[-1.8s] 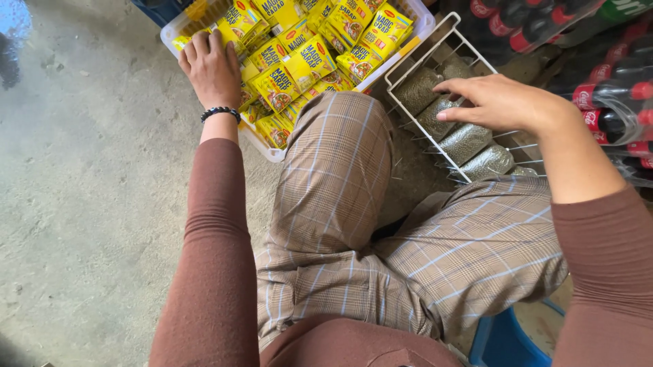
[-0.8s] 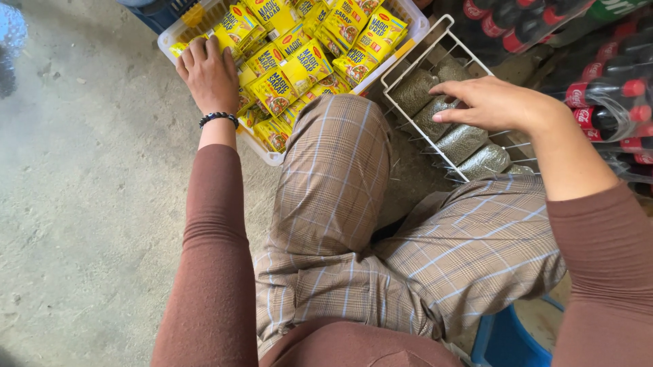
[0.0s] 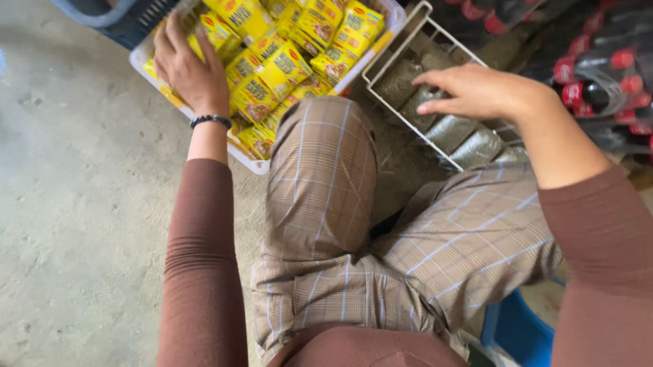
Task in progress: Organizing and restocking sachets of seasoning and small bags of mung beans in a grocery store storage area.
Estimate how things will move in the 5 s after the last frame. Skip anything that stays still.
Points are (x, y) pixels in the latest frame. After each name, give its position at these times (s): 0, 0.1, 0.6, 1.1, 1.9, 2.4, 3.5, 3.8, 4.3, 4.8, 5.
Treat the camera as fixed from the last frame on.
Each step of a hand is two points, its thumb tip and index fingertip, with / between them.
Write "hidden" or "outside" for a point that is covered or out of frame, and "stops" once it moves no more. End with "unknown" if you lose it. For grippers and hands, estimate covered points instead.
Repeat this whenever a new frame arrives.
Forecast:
yellow Magic Sarap sachet bundle: hidden hidden hidden hidden (341, 13) (445, 71) (443, 68) (410, 87) (327, 78) (337, 50) (337, 50)
yellow Magic Sarap sachet bundle: hidden hidden hidden hidden hidden hidden outside (255, 29) (506, 209) (462, 87) (450, 78)
yellow Magic Sarap sachet bundle: (196, 46) (194, 59) stops
left hand: (204, 32)/(185, 16) (253, 21)/(238, 12) (327, 45)/(303, 12) unknown
right hand: (419, 111)/(415, 79) (420, 111)/(417, 79) (418, 114)/(417, 82) (422, 115)/(420, 82) (429, 93)/(434, 41) (434, 92)/(449, 67) (424, 96)/(434, 62) (413, 85)/(430, 58) (381, 61)/(369, 57) (344, 94)/(342, 83) (347, 94)/(343, 85)

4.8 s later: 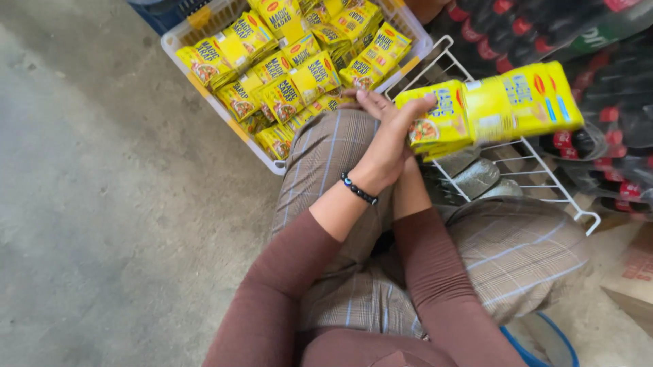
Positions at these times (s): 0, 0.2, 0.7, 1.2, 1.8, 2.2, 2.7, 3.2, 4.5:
yellow Magic Sarap sachet bundle: (488, 110) (477, 101) (438, 19) (333, 0) (359, 24) (359, 24) (360, 36) hidden (341, 54)
left hand: (422, 102)/(389, 88) (436, 97)/(419, 92) (389, 49)/(380, 24) outside (290, 76)/(271, 62) (297, 78)/(273, 56) (345, 45)/(331, 14) unknown
right hand: (375, 103)/(370, 93) (378, 104)/(371, 95) (413, 127)/(402, 121) (451, 160)/(436, 157) (368, 111)/(357, 118) (370, 114)/(361, 123) (441, 173)/(438, 143) (453, 170)/(451, 136) (441, 175)/(435, 140)

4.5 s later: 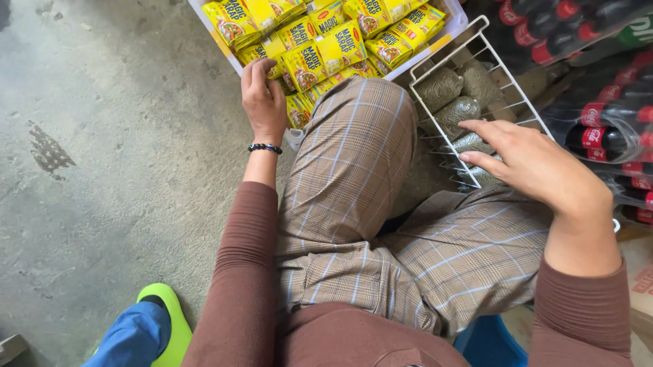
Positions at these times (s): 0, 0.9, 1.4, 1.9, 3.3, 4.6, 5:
yellow Magic Sarap sachet bundle: (324, 56) (324, 56) (324, 56) (324, 56) (313, 43) (293, 72) (310, 79)
left hand: (268, 82)/(271, 63) (270, 81)/(273, 66) (271, 79)/(275, 66) (258, 30)/(245, 5) (298, 73)/(283, 25) (290, 93)/(274, 55) (307, 62)/(285, 34)
right hand: (466, 158)/(464, 122) (471, 156)/(470, 119) (473, 158)/(472, 121) (471, 159)/(472, 123) (474, 162)/(475, 127) (468, 166)/(472, 129) (463, 176)/(467, 139)

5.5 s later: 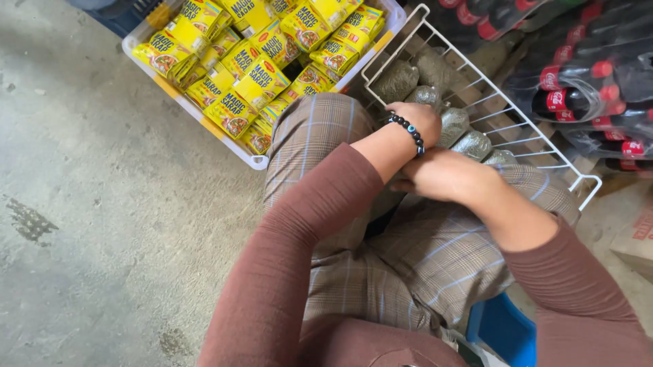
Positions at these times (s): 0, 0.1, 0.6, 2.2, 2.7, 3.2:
left hand: (434, 131)/(435, 121) (441, 121)/(441, 119) (392, 57)/(391, 40) unknown
right hand: (398, 190)/(402, 177) (397, 188)/(407, 177) (401, 175)/(398, 146) (414, 161)/(409, 121) (420, 156)/(415, 118) (428, 122)/(440, 59)

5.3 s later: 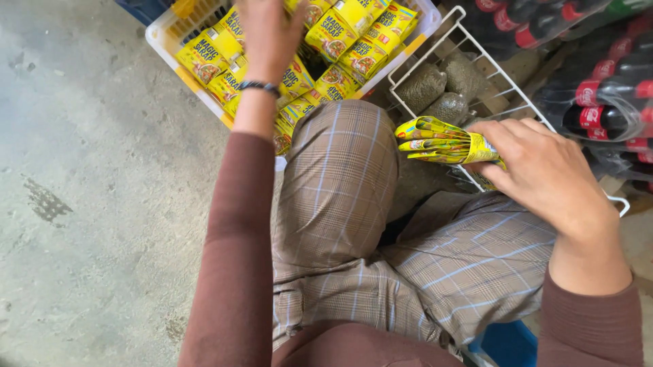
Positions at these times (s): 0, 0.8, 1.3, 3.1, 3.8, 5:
yellow Magic Sarap sachet bundle: (454, 144) (444, 63) (377, 33) stops
right hand: (481, 167)/(476, 129) (442, 71)/(463, 28) (380, 46)/(409, 11) (361, 243)/(382, 195) (358, 245)/(384, 196) (365, 242)/(389, 191)

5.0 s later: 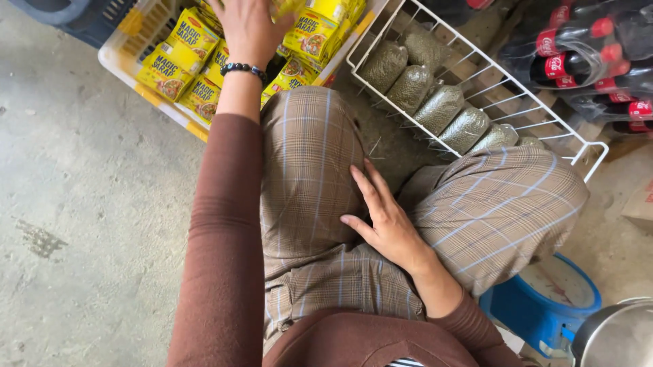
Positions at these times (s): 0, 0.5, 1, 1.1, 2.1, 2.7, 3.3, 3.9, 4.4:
yellow Magic Sarap sachet bundle: (286, 80) (286, 80) (267, 104) (267, 99) (213, 86) (147, 43) (142, 40) stops
left hand: (292, 20)/(269, 3) (244, 82)/(229, 65) (264, 137)/(242, 97) (267, 127)/(244, 93) (220, 115)/(189, 71) (160, 59)/(145, 25) (244, 101)/(234, 84) (315, 43)/(291, 23) (325, 42)/(291, 14)
right hand: (342, 220)/(354, 168) (346, 224)/(363, 172) (356, 224)/(382, 173) (356, 223)/(382, 172) (353, 225)/(378, 174) (355, 225)/(380, 173) stops

